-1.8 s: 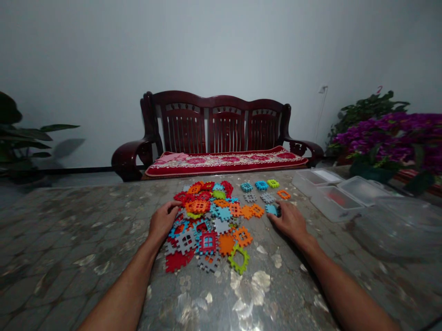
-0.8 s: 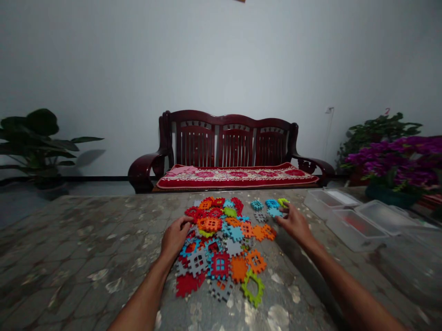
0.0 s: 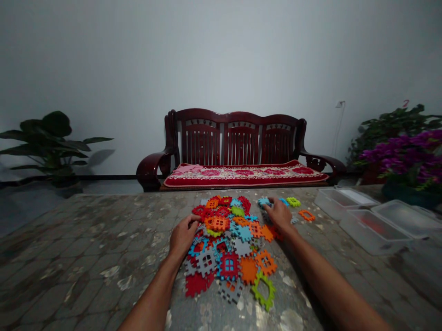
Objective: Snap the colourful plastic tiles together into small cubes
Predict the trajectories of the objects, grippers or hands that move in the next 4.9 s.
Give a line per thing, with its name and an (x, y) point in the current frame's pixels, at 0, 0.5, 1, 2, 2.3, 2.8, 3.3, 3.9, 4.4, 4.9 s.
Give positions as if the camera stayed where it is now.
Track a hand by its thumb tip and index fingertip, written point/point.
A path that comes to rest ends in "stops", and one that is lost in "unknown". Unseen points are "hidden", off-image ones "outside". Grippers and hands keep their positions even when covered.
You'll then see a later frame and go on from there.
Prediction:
solid light blue tile: (244, 234) (244, 234) (244, 234) (247, 244) (253, 234) (284, 225) (278, 227) (271, 206) (265, 201) (265, 202)
blue triangular tile: (251, 219) (250, 220) (253, 219) hidden hidden (261, 234) stops
right hand: (264, 205)/(267, 200) (255, 219)/(255, 222) (258, 218)/(261, 221) (249, 247)/(251, 240) (258, 228)/(258, 232) (287, 219)/(283, 224) (277, 235)/(277, 224) (271, 211)/(275, 203) (263, 202)/(269, 198) (246, 228)/(243, 221)

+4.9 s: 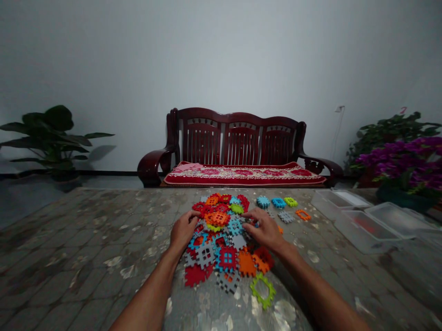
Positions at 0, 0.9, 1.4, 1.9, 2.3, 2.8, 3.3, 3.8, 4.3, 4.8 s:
light blue window tile: (234, 226) (240, 230) (280, 232) (281, 231) (275, 208) (263, 201) stops
orange window tile: (279, 229) (279, 229) (279, 229) (279, 229) (279, 229) (279, 229) (272, 228) (277, 222) (305, 213) (302, 212)
right hand: (243, 224)/(241, 217) (245, 239)/(240, 228) (286, 241)/(281, 227) (286, 240)/(283, 225) (276, 214)/(279, 205) (264, 202)/(269, 194) (276, 234)/(271, 221) (278, 229)/(277, 218) (305, 216)/(307, 209) (300, 215)/(303, 210)

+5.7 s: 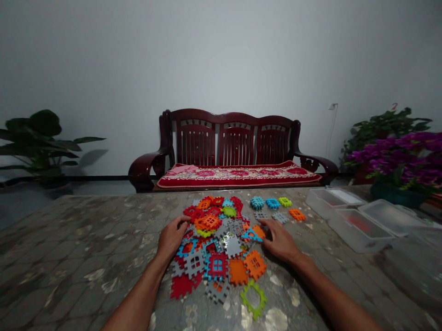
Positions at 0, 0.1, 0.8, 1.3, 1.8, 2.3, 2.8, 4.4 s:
solid orange tile: (259, 232) (257, 232) (261, 229) (293, 211) (296, 212) stops
right hand: (266, 240)/(258, 222) (263, 241)/(256, 222) (265, 236)/(264, 224) (293, 215)/(302, 205) (296, 214)/(306, 205) (294, 214)/(306, 205) (296, 215)/(306, 207) (259, 273)/(250, 254)

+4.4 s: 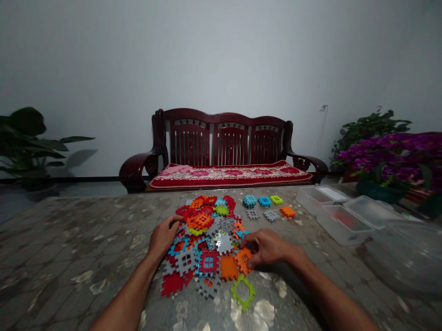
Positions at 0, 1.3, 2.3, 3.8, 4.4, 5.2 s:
orange arched window tile: (244, 259) hidden (266, 233) (287, 206) (288, 210) (288, 210)

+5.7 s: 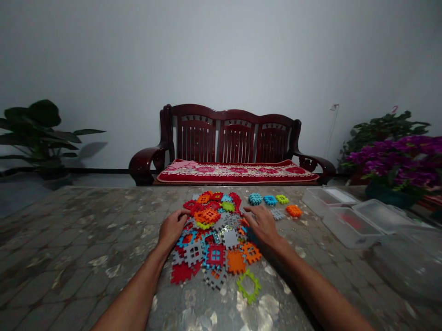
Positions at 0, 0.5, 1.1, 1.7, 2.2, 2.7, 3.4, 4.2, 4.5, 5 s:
grey window tile: (233, 221) (243, 218) (251, 224) (272, 211) (258, 216) stops
solid grey tile: (230, 238) (230, 238) (230, 238) (230, 238) (230, 238) (230, 238) (230, 237) (273, 223) (276, 231) (275, 229)
right hand: (246, 214)/(242, 211) (252, 216)/(246, 212) (254, 235)/(251, 216) (270, 215)/(274, 208) (256, 222)/(261, 208) (262, 221)/(263, 219) (233, 240)/(233, 228) (273, 211)/(274, 218) (275, 222)/(277, 223) (282, 237)/(278, 227)

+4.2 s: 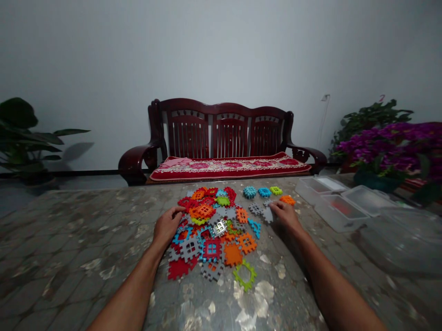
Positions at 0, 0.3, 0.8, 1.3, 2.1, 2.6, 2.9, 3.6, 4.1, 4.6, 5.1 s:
solid grey tile: (267, 214) (270, 221) (269, 220) (275, 202) (269, 203) (270, 204) (270, 204) (270, 204) (270, 204) (270, 204) hidden
solid grey tile: (230, 213) (230, 213) (230, 213) (230, 213) (230, 213) (230, 211) (230, 212) (245, 217) (245, 218) (245, 220) (261, 203)
right hand: (267, 203)/(268, 210) (269, 214)/(271, 214) (277, 227)/(272, 218) (277, 208)/(279, 201) (268, 207)/(271, 198) (232, 215)/(237, 210) (235, 210)/(235, 208) (252, 216)/(242, 209) (252, 219)/(246, 210) (250, 226)/(242, 213) (257, 206)/(263, 198)

